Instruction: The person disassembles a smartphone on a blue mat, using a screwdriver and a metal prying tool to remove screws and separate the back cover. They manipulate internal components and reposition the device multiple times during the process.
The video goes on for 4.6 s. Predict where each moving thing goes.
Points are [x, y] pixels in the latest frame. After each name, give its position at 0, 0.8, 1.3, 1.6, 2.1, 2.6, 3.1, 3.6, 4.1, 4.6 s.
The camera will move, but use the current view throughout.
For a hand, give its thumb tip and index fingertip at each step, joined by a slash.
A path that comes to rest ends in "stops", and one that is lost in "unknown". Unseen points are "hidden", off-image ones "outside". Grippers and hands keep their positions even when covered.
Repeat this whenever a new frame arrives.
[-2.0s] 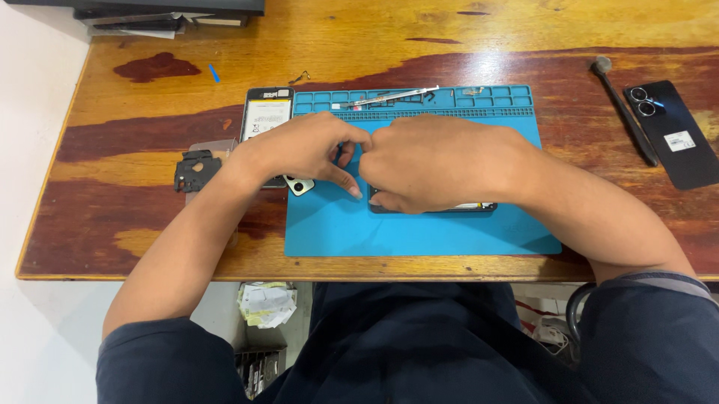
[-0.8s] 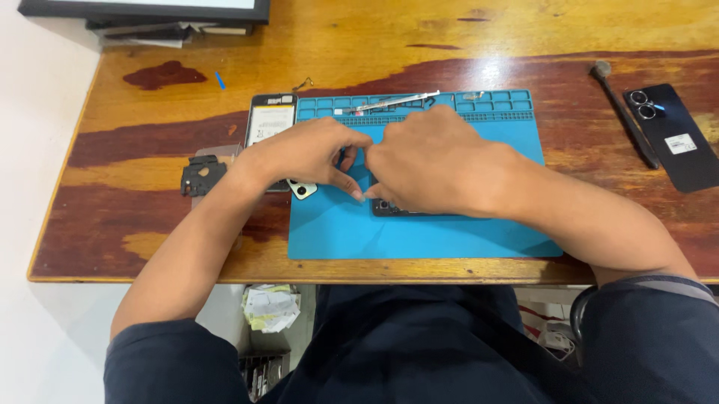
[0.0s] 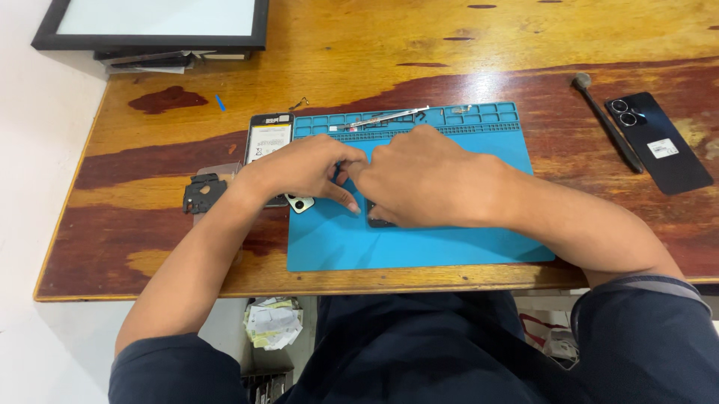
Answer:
opened smartphone with exposed battery: [388, 222] [387, 219] [394, 214] [430, 205] [430, 200] [428, 201] [429, 203] [408, 207] [418, 207] [417, 207]
silver precision screwdriver: hidden hidden hidden [408, 191] [432, 196] [423, 197] [413, 191] [400, 198] [409, 206] [405, 206]
left hand: [355, 216]/[349, 183] [354, 215]/[359, 179] [356, 213]/[363, 179] [358, 212]/[362, 180] [364, 213]/[367, 179] [361, 214]/[365, 181] [359, 214]/[363, 182] [356, 214]/[361, 181] [354, 215]/[358, 183] [375, 246]/[377, 194]
right hand: [382, 218]/[365, 165] [394, 203]/[354, 178] [392, 205]/[363, 202] [416, 208]/[406, 181] [437, 215]/[435, 186] [421, 218]/[426, 195] [415, 209]/[463, 196] [398, 220]/[393, 189] [418, 229]/[389, 197] [418, 231]/[389, 200]

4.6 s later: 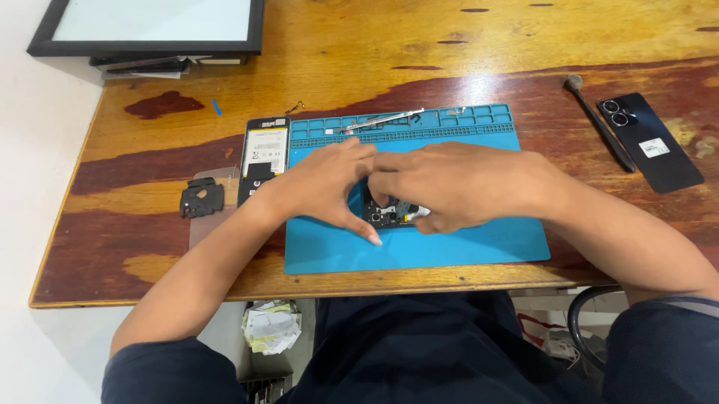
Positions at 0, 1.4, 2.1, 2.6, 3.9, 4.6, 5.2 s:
opened smartphone with exposed battery: [413, 209] [423, 201] [417, 206] [421, 205] [419, 214] [396, 217] [413, 212]
silver precision screwdriver: [402, 208] [395, 167] [395, 169] [397, 170] hidden hidden [408, 202]
left hand: [373, 248]/[374, 196] [371, 240]/[386, 177] [362, 242]/[378, 175] [369, 240]/[382, 174] stops
right hand: [415, 232]/[386, 202] [399, 166]/[417, 159] [387, 192]/[379, 152] [388, 191]/[381, 158] [400, 215]/[418, 195] [393, 207]/[394, 186] [419, 222]/[413, 201]

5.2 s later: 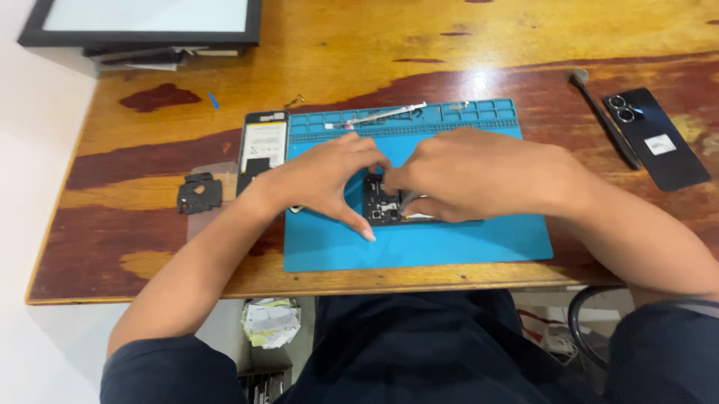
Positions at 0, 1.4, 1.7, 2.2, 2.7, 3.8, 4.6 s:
opened smartphone with exposed battery: [413, 208] [412, 180] [417, 148] [405, 180] [406, 179] [408, 159] [401, 161]
silver precision screwdriver: [409, 199] [470, 136] [462, 137] [451, 136] [453, 141] [458, 144] [449, 151]
left hand: [366, 241]/[386, 172] [387, 196]/[392, 177] [383, 152]/[387, 145] [372, 152]/[346, 173] [389, 222]/[384, 155] [370, 188]/[370, 140] [368, 189]/[365, 151]
right hand: [420, 219]/[414, 197] [469, 190]/[455, 156] [441, 169]/[460, 166] [436, 170]/[454, 167] [439, 178]/[444, 132] [466, 187]/[458, 131] [453, 194]/[447, 134]

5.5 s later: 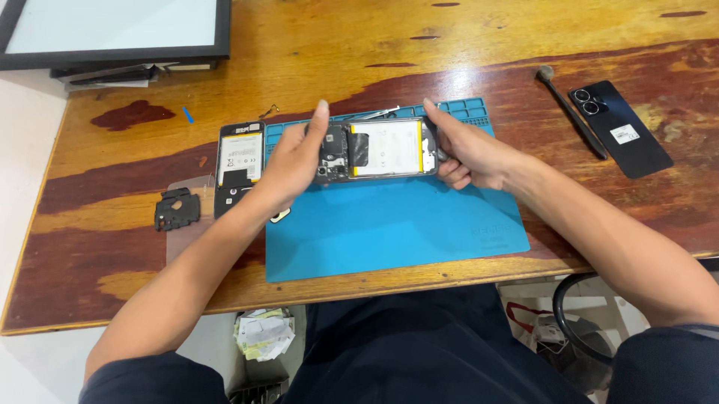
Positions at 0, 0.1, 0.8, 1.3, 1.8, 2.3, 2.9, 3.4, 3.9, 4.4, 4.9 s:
opened smartphone with exposed battery: [373, 149] [369, 143] [361, 135] [344, 123] [342, 128] [340, 134] [346, 137] [352, 140] [344, 133] stops
silver precision screwdriver: [433, 146] [434, 145] [429, 93] [424, 139] [410, 154] [404, 162] [394, 169] [396, 157] [423, 144] [428, 134] [425, 135]
left hand: [321, 109]/[321, 159] [309, 101]/[317, 146] [292, 96]/[338, 96] [276, 91]/[319, 94] [273, 88]/[318, 96] [277, 90]/[328, 103] [276, 90]/[341, 104] [291, 97]/[344, 111] [279, 84]/[332, 103] [277, 85]/[332, 102] [285, 88]/[333, 105]
right hand: [429, 102]/[441, 153] [434, 94]/[432, 152] [428, 102]/[429, 126] [414, 146]/[406, 118] [414, 162]/[400, 139] [410, 170]/[398, 149] [399, 172]/[399, 156] [399, 170]/[399, 150] [427, 158]/[423, 143] [436, 139]/[436, 127] [429, 136]/[434, 130]

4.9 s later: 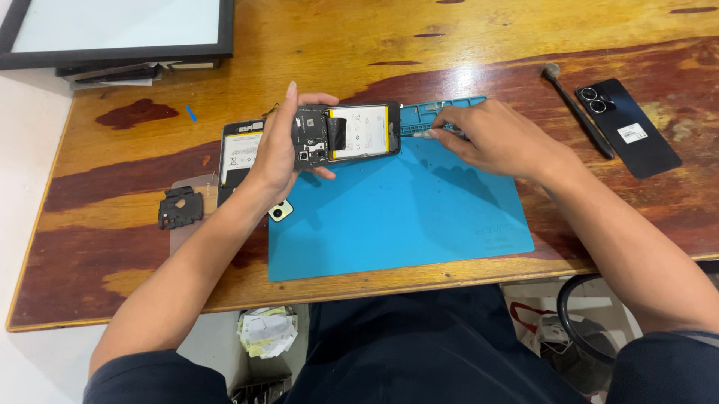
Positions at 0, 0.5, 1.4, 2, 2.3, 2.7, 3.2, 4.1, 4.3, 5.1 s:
opened smartphone with exposed battery: [345, 134] [344, 134] [343, 136] [363, 156] [361, 156] [348, 132] [362, 149] [355, 156] [357, 153] [357, 143]
silver precision screwdriver: [429, 134] [428, 131] [431, 136] [457, 98] [457, 97] [434, 121] [434, 136] [423, 142] [425, 134] [437, 130]
left hand: [288, 86]/[336, 103] [291, 87]/[336, 103] [312, 98]/[338, 105] [350, 171]/[366, 150] [351, 174]/[367, 152] [335, 133]/[340, 114] [365, 166]/[359, 131] [345, 168]/[354, 148] [347, 164]/[353, 146] [353, 152]/[342, 139]
right hand: [433, 135]/[438, 128] [434, 128]/[439, 125] [428, 147]/[425, 119] [448, 105]/[460, 95] [450, 106]/[460, 95] [421, 138]/[425, 113] [403, 152]/[423, 147] [426, 165]/[401, 120] [425, 163]/[400, 119] [406, 140]/[410, 146]

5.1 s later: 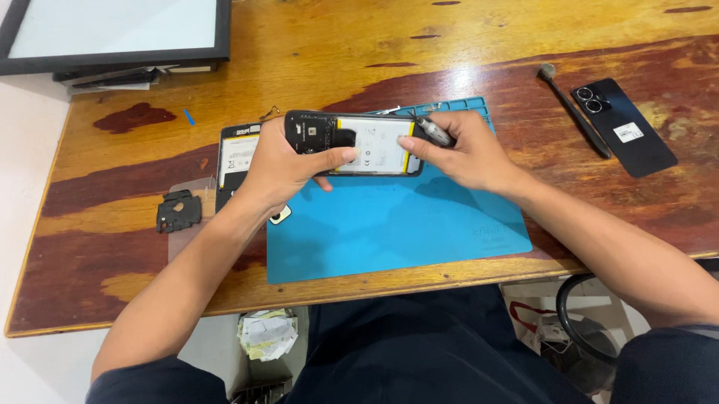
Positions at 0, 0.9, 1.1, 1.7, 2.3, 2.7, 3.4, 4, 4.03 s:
opened smartphone with exposed battery: [355, 145] [348, 165] [349, 166] [365, 188] [351, 187] [351, 188] [298, 128] [326, 156] [327, 157]
silver precision screwdriver: [435, 131] [431, 140] [435, 125] [421, 146] [407, 162] [399, 171] [404, 176] [410, 134] [410, 134]
left hand: [350, 154]/[339, 141] [356, 173]/[376, 142] [358, 173]/[377, 143] [373, 196]/[387, 152] [361, 164]/[384, 171] [362, 159]/[387, 165] [282, 90]/[328, 110] [325, 142]/[356, 134] [328, 145]/[356, 135]
right hand: [403, 142]/[407, 147] [409, 154]/[417, 167] [415, 134]/[422, 146] [415, 152]/[403, 129] [409, 165]/[403, 142] [404, 169]/[408, 148] [412, 181]/[400, 167] [413, 145]/[410, 127] [412, 146]/[409, 128]

